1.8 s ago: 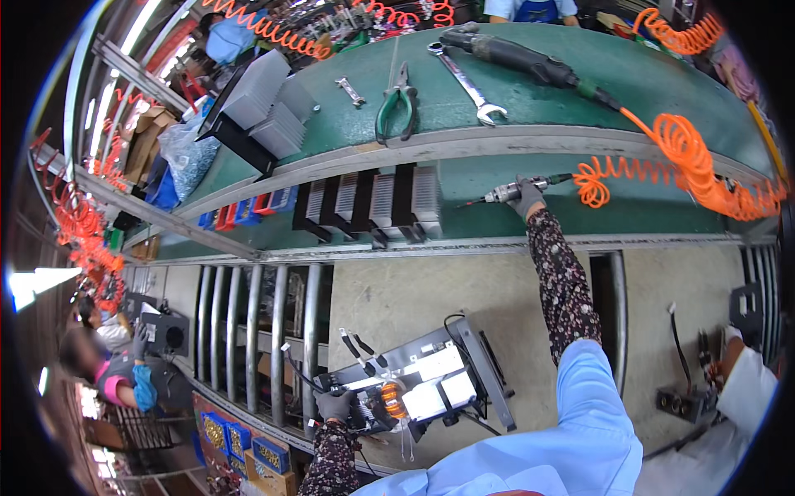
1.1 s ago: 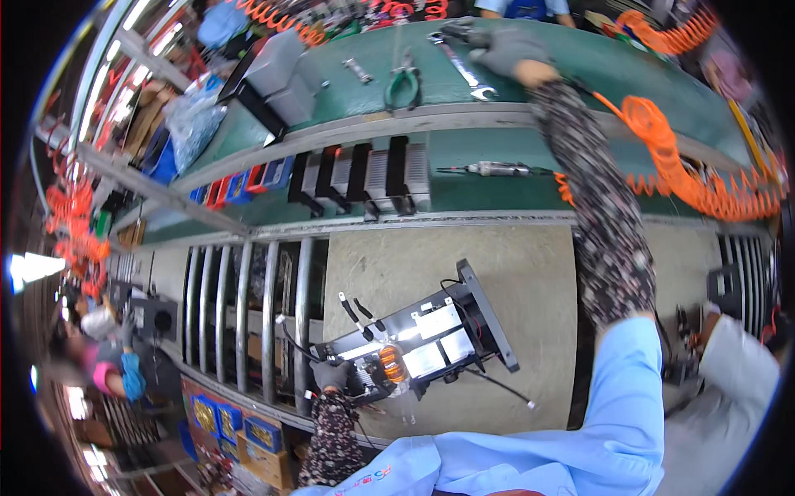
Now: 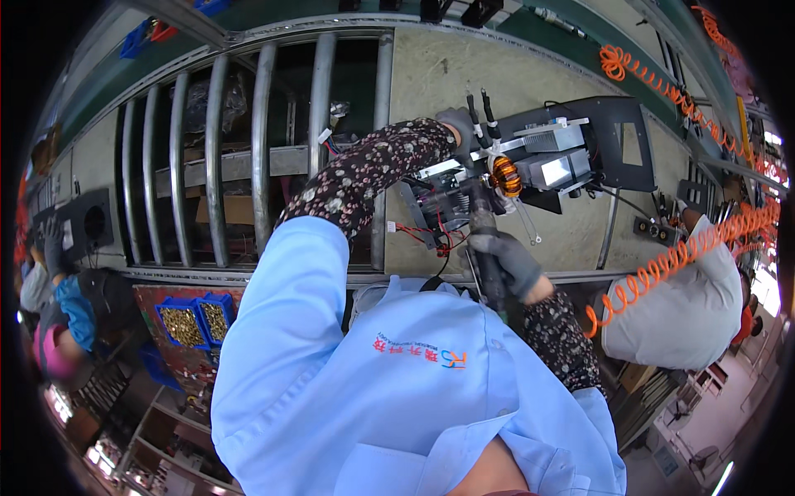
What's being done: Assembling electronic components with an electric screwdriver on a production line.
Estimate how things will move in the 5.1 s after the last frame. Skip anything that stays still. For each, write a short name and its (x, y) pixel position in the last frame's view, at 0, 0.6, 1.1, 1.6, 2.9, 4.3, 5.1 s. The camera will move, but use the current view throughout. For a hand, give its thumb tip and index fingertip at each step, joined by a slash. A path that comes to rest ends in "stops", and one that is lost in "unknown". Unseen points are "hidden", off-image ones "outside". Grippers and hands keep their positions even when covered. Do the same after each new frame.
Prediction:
black pneumatic angle wrench: (484, 242) (471, 177) (473, 168) (475, 167) (559, 298) (487, 262) (504, 264)
black chassis with coil and silver heat sinks: (528, 167) (526, 174) (527, 177) (526, 175) (510, 161) (497, 163) (490, 160)
left hand: (468, 158)/(464, 127) (473, 162)/(474, 156) (473, 167)/(473, 160) (473, 167)/(474, 160) (426, 239)/(408, 226) (411, 226)/(402, 187) (405, 230)/(397, 192)
right hand: (475, 238)/(465, 241) (461, 202)/(455, 213) (460, 203)/(455, 211) (462, 200)/(454, 210) (501, 277)/(495, 273) (435, 249)/(429, 249) (434, 252)/(431, 259)

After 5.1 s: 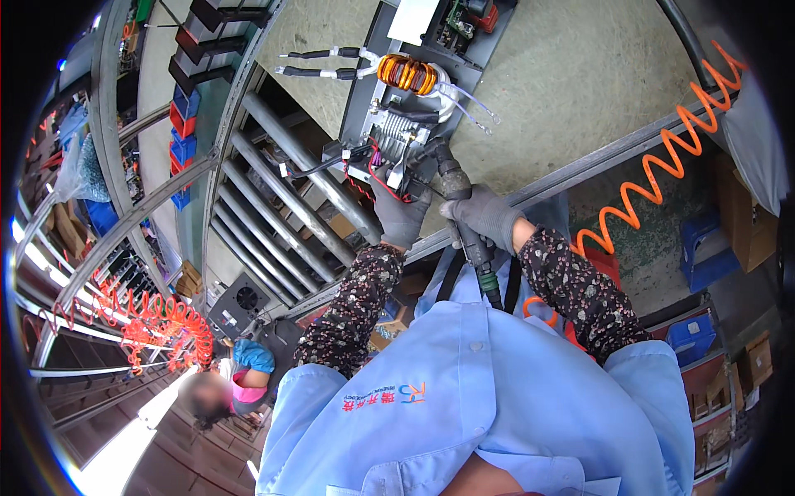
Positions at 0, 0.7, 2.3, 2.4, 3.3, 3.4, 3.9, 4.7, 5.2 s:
black pneumatic angle wrench: (465, 211) (482, 187) hidden hidden hidden hidden hidden hidden hidden
large silver combination wrench: hidden hidden hidden hidden (443, 166) (440, 166) (448, 169) (466, 164) (468, 134)
black chassis with coil and silver heat sinks: (416, 68) (419, 36) (428, 39) (442, 20) (424, 50) (423, 51) (419, 48) (420, 33) (418, 21)
left hand: (428, 189)/(389, 163) (433, 180)/(400, 164) (439, 204)/(400, 172) (437, 180)/(398, 152) (430, 180)/(393, 157) (427, 180)/(391, 158) (428, 180)/(390, 156) (428, 176)/(394, 155) (431, 156)/(399, 138)
right hand: (444, 207)/(450, 215) (461, 188)/(462, 195) unknown

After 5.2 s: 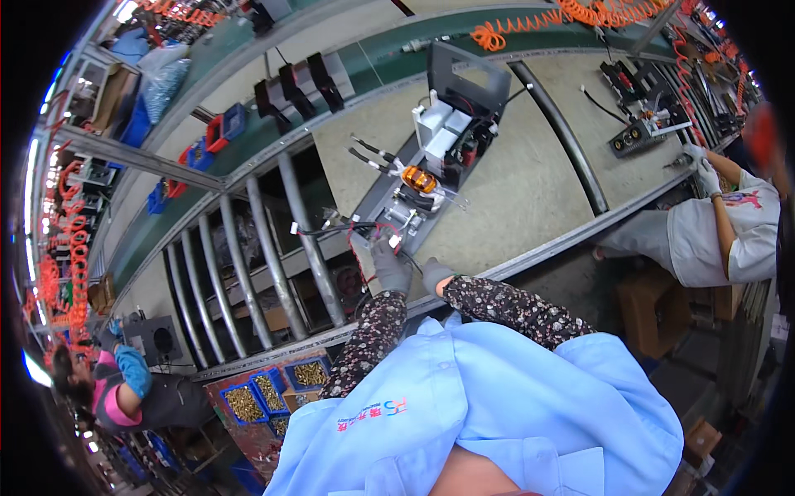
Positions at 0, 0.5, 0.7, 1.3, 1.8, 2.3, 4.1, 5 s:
large silver combination wrench: (415, 264) (464, 251) (451, 39) hidden hidden hidden hidden hidden
black chassis with coil and silver heat sinks: (429, 161) (421, 167) (414, 170) (420, 161) (427, 118) (445, 108) (390, 170) (271, 234)
beige pallet board: (484, 192) (484, 192) (484, 192) (484, 192) (484, 192) (484, 192) (440, 215) hidden
left hand: (401, 256)/(385, 235) (388, 267)/(366, 251) (392, 279)/(375, 274) (417, 270)/(412, 275) (397, 260)/(404, 257) (406, 237)/(410, 231) (354, 199)/(350, 200) (330, 224)/(336, 222)
right hand: (427, 273)/(432, 265) (482, 259)/(478, 263) (487, 52)/(481, 50) outside (447, 53)/(449, 75) (484, 48)/(492, 68) (499, 213)/(502, 179) unknown

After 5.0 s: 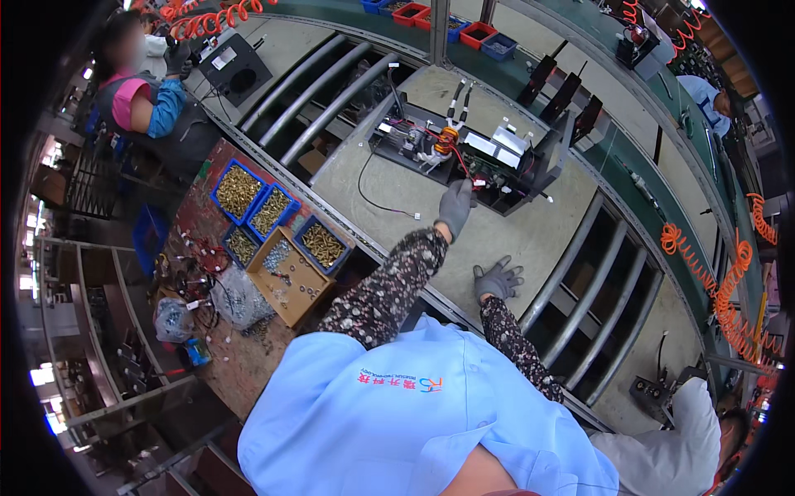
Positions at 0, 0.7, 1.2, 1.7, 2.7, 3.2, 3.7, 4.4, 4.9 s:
black chassis with coil and silver heat sinks: (472, 155) (377, 81) stops
black chassis with coil and green circuit board: (665, 394) (665, 394) (665, 394) (665, 394) (665, 394) (665, 394) (665, 394) (665, 394) (584, 317)
beige pallet board: hidden (400, 164) (368, 118) (361, 126) stops
beige pallet board: (652, 360) (652, 360) (652, 360) (652, 360) (652, 360) (643, 368) (635, 361) (594, 309) (585, 268)
left hand: (473, 187)/(474, 190) (449, 252)/(424, 231) (377, 195)/(359, 180) (481, 279)/(464, 254) (345, 281)/(336, 278) (387, 255)/(362, 245) (526, 297)/(535, 273) (534, 327)/(544, 314) (470, 294)/(470, 281)

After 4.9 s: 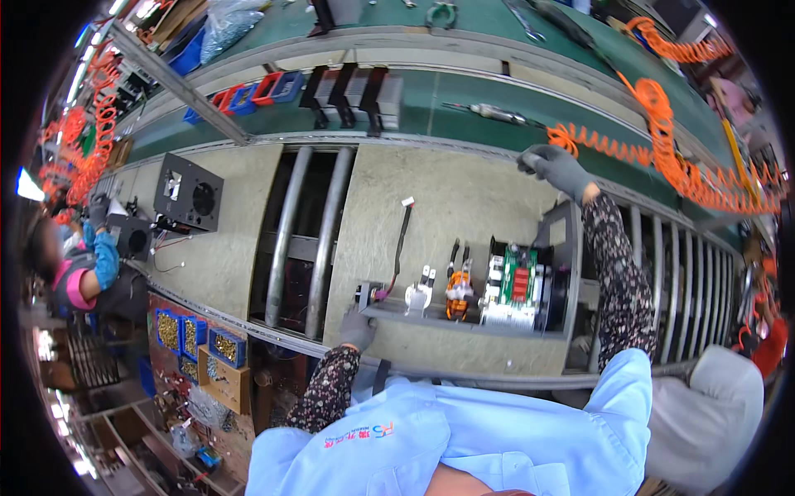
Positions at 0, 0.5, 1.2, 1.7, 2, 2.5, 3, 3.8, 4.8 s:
silver pneumatic screwdriver: (499, 114) (490, 120) (595, 218) (459, 116) (423, 101) (508, 114) (551, 140) (340, 380) (385, 400)
black chassis with coil and green circuit board: (478, 298) (430, 314) (428, 290) stops
beige pallet board: (447, 248) (418, 289) stops
bunch of finned heat sinks with black brackets: (352, 97) (352, 97) (352, 97) (350, 104) (358, 94) (447, 106) (475, 108) hidden (480, 105)
left hand: (373, 324)/(371, 311) (330, 339)/(321, 329) (295, 301)/(301, 296) (314, 100)/(320, 104) (323, 89)/(333, 91) (415, 84)/(421, 83) (435, 104)/(415, 100) (326, 367)/(344, 359) (392, 309)/(394, 308)
right hand: (526, 160)/(522, 161) (490, 130)/(495, 117) (586, 229)/(584, 224) (443, 120)/(454, 120) (409, 101)/(418, 107) (498, 110)/(498, 115) (539, 140)/(546, 147) (334, 406)/(351, 378) (361, 408)/(388, 402)

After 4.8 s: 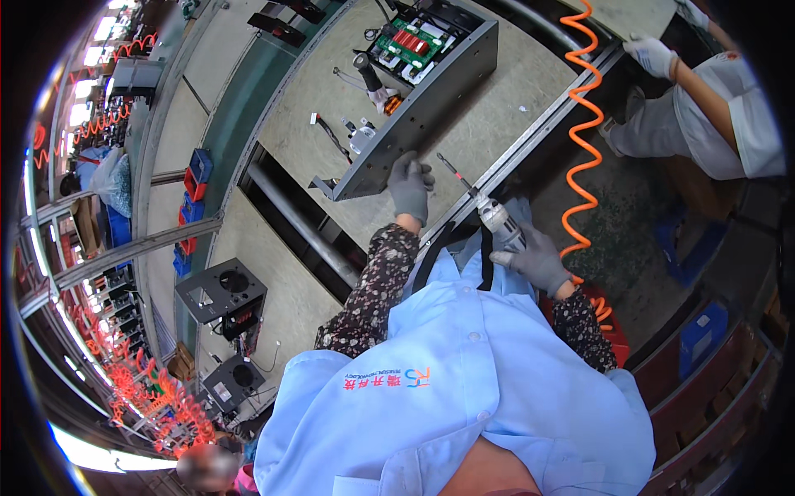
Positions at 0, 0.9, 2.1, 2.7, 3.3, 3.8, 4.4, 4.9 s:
silver pneumatic screwdriver: (499, 224) (494, 236) (482, 183) (480, 186) (475, 189) (471, 194) stops
black chassis with coil and green circuit board: (410, 99) (410, 99) (415, 95) (400, 108) (399, 110) (391, 115) (391, 120) (388, 122)
left hand: (419, 159)/(420, 159) (409, 153)/(416, 145) (383, 78)/(383, 85) (371, 88)/(373, 92) (373, 87)/(373, 89) (368, 95)/(369, 95) (364, 98)/(365, 98) (361, 99)/(361, 100)
right hand: (493, 259)/(511, 232) (504, 268)/(494, 250) (483, 220)/(494, 201) (479, 220)/(490, 204) (473, 225)/(485, 206) (469, 230)/(480, 210) (461, 234)/(475, 213) (464, 227)/(477, 209)

